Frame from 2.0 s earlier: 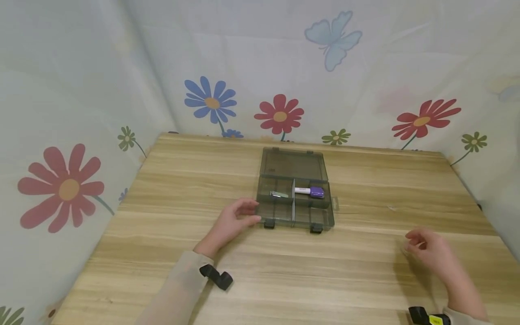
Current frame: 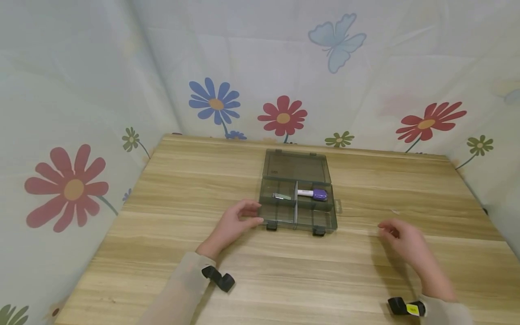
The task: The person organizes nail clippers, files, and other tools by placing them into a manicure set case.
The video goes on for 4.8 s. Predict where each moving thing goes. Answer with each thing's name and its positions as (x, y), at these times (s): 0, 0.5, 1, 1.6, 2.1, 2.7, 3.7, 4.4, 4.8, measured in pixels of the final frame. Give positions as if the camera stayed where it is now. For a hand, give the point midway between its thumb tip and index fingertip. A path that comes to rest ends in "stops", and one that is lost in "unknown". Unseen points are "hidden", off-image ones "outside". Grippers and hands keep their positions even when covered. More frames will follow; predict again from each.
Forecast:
small translucent false nail tip: (379, 227) (366, 223) (353, 217) (340, 210) (327, 209) (311, 209) (310, 211) (307, 219) (307, 219)
right hand: (371, 228) (360, 224) (347, 217) (334, 210) (321, 208) (306, 209) (304, 209) (327, 204) (342, 207)

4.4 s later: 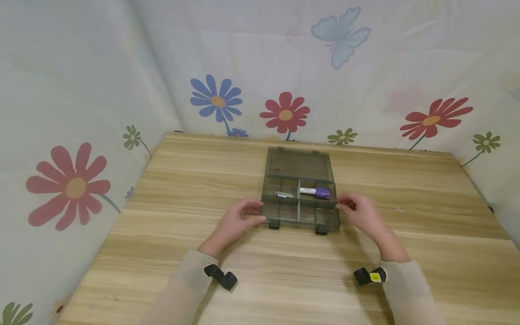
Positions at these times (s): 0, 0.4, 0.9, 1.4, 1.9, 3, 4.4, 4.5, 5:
small translucent false nail tip: (399, 209) (399, 209) (399, 209) (399, 209) (399, 209) (398, 208) (375, 200) (370, 200) (348, 202)
right hand: (330, 203) (345, 205) (368, 205) (386, 206) (392, 208) (389, 208) (367, 198) (362, 198) (342, 200)

